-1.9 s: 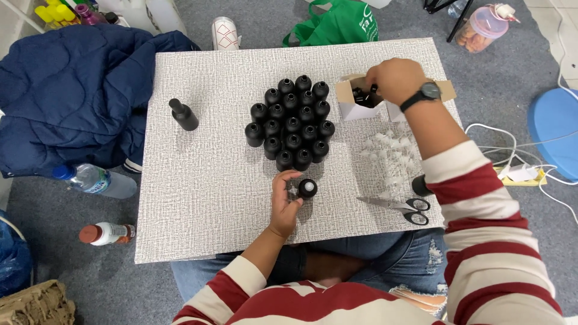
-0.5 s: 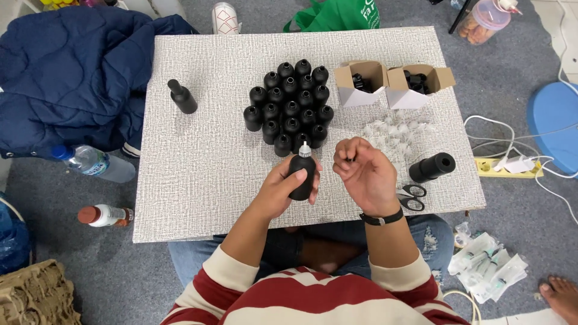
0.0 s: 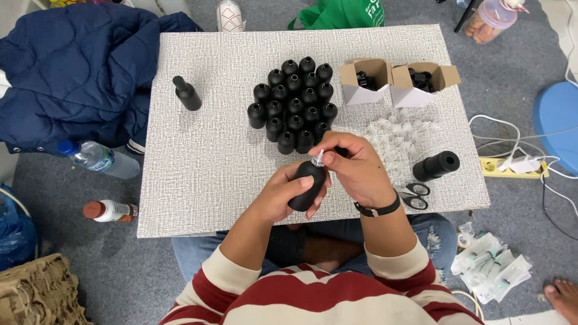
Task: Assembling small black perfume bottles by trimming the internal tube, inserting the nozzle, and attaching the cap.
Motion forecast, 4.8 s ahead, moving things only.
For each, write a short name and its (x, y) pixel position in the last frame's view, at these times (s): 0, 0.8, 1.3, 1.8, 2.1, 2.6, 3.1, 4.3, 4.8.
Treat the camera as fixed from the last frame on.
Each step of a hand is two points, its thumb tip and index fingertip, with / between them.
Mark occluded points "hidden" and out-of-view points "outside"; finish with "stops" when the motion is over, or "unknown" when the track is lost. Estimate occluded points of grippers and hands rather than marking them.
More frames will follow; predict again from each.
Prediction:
small glossy black collar cap: (341, 152) (343, 156) (346, 158) (347, 157) (348, 156) (345, 157) (357, 141) hidden hidden
left hand: (309, 180)/(325, 178) (312, 173)/(324, 152) (312, 162)/(321, 157) (313, 158)/(321, 159) (310, 158)/(321, 162) (312, 158)/(318, 162) (306, 158)/(315, 159) (300, 150)/(313, 157) (306, 156)/(314, 159)
right hand: (322, 154)/(314, 151) (328, 152)/(317, 149) (330, 154)/(326, 151) (334, 148)/(322, 146) (326, 155)/(322, 150) (324, 157)/(321, 152) (354, 148)/(339, 124) (324, 147)/(315, 137) (320, 159)/(317, 151)

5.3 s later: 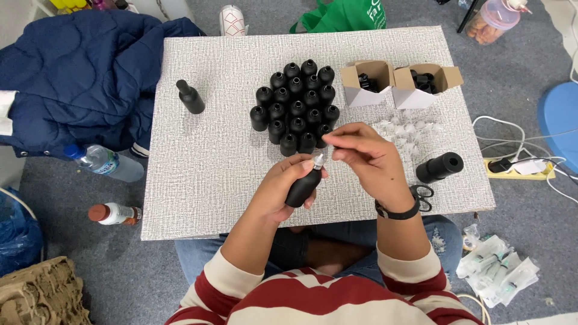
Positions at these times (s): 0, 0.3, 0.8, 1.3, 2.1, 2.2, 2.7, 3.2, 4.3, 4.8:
black perfume bottle with spray nozzle: (303, 186) (301, 186) (304, 190) (306, 192) (304, 190) (304, 191) (302, 180) (292, 162) (297, 165) (297, 174)
small glossy black collar cap: hidden (341, 149) (332, 158) (327, 163) (321, 160) (321, 161) (331, 163) (332, 165) (334, 166) (332, 172)
left hand: (310, 160)/(318, 162) (307, 162)/(315, 163) (311, 167)/(318, 166) (313, 167)/(319, 166) (307, 163)/(320, 163) (307, 162)/(319, 162) (303, 192)/(312, 169) (294, 149)/(294, 147) (301, 156)/(299, 156) (283, 168)/(297, 159)
right hand: (336, 153)/(329, 139) (344, 157)/(348, 141) (337, 164)/(339, 148) (329, 168)/(332, 154) (326, 165)/(327, 154) (326, 165)/(327, 154) (333, 169)/(330, 152) (334, 170)/(336, 154) (337, 172)/(337, 159) (336, 179)/(335, 164)

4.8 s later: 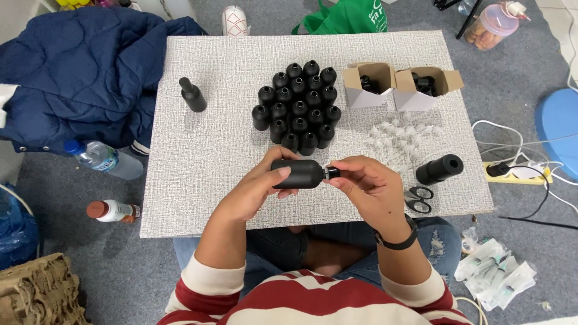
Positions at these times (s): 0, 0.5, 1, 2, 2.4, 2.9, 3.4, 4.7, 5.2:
small glossy black collar cap: (332, 172) (337, 171) (336, 175) (337, 172) (330, 170) (331, 170) (332, 170) (334, 168) (325, 162)
left hand: (284, 168)/(298, 160) (294, 176)/(299, 167) (296, 168)/(294, 160) (299, 172)/(300, 161) (305, 193)/(301, 176) (297, 178)/(301, 177) (302, 179)/(301, 178) (308, 184)/(316, 167) (298, 178)/(309, 159)
right hand: (337, 180)/(336, 165) (342, 174)/(341, 159) (334, 176)/(335, 169) (338, 176)/(338, 164) (332, 178)/(331, 161) (335, 175)/(332, 160) (337, 174)/(333, 162) (338, 177)/(336, 152) (421, 148)/(451, 128)

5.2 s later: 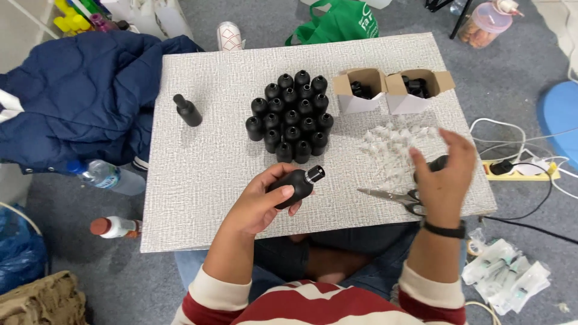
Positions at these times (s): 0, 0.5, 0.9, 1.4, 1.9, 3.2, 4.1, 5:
black perfume bottle with spray nozzle: (290, 189) (274, 191) (267, 188) (277, 176) (279, 179) (275, 190) (283, 189) (286, 199)
small glossy black collar cap: (315, 173) (300, 177) (295, 175) (316, 173) (319, 178) hidden hidden hidden
black cylindrical capping tool: (434, 166) (430, 172) (457, 157) (379, 168) (359, 174) (334, 200) (348, 190) (352, 204)
left hand: (289, 190)/(300, 170) (272, 190)/(284, 176) (267, 190)/(272, 176) (288, 180)/(285, 159) (291, 185)/(287, 163) (280, 173)/(275, 182) (275, 186)/(280, 180) (298, 207)/(288, 187)
right hand: (411, 153)/(439, 133) (421, 175)/(440, 150) (470, 158)/(484, 155) (413, 154)/(397, 145) (384, 162)/(379, 151) (321, 225)/(318, 180) (340, 216)/(333, 164) (341, 230)/(342, 182)

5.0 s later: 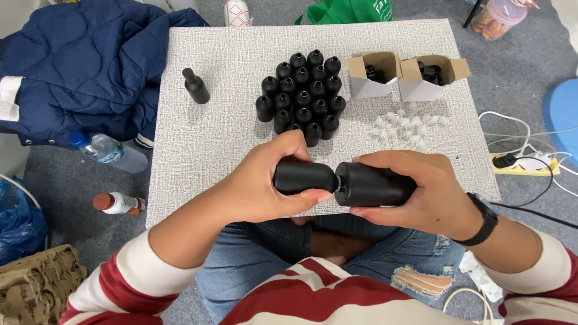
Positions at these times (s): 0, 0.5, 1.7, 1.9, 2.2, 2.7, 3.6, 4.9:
black perfume bottle with spray nozzle: (304, 178) (304, 176) (304, 164) (303, 162) (302, 174) (302, 177) (310, 182) (296, 189)
small glossy black collar cap: hidden hidden (338, 167) (336, 162) hidden hidden (339, 179) (315, 190)
black cylindrical capping tool: (377, 185) (376, 185) (371, 171) (379, 163) (372, 164) (365, 170) (374, 180) (343, 191)
left hand: (316, 187)/(307, 166) (322, 193)/(310, 165) (298, 172)/(304, 151) (295, 185)/(304, 152) (307, 188)/(307, 179) (315, 202)/(305, 183) (318, 206)/(311, 187) (304, 206)/(298, 183)
right hand: (358, 212)/(362, 164) (357, 210)/(359, 165) (376, 200)/(369, 155) (374, 190)/(381, 147) (376, 182)/(376, 142) (371, 180)/(361, 145) (364, 193)/(374, 153) (340, 216)/(337, 177)

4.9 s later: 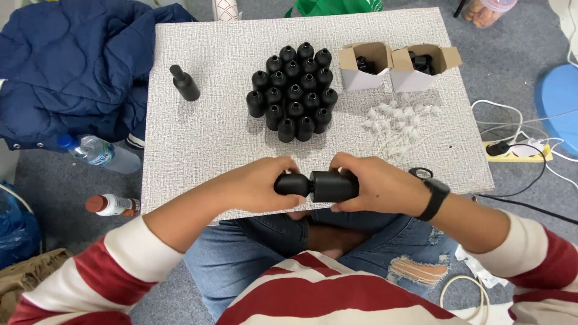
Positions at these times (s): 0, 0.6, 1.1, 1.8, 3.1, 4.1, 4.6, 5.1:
black perfume bottle with spray nozzle: (291, 185) (300, 187) (310, 177) (311, 178) (293, 162) (301, 189) (299, 196) (275, 178)
small glossy black collar cap: (311, 186) (320, 179) (330, 171) (330, 175) (329, 155) (323, 187) (322, 195) (276, 160)
black cylindrical capping tool: (339, 186) (351, 167) (360, 164) (358, 171) (369, 152) (348, 185) (347, 194) (446, 136)
left hand: (299, 202)/(293, 179) (313, 221)/(306, 193) (307, 204)/(303, 187) (294, 203)/(301, 185) (306, 185)/(305, 163) (308, 207)/(298, 196) (310, 214)/(308, 185) (274, 179)/(286, 163)
right hand: (335, 211)/(332, 173) (352, 149)/(336, 141) (374, 154)/(354, 136) (361, 170)/(352, 148) (364, 149)/(362, 122) (345, 191)/(345, 165) (348, 218)/(347, 179) (443, 144)/(461, 132)

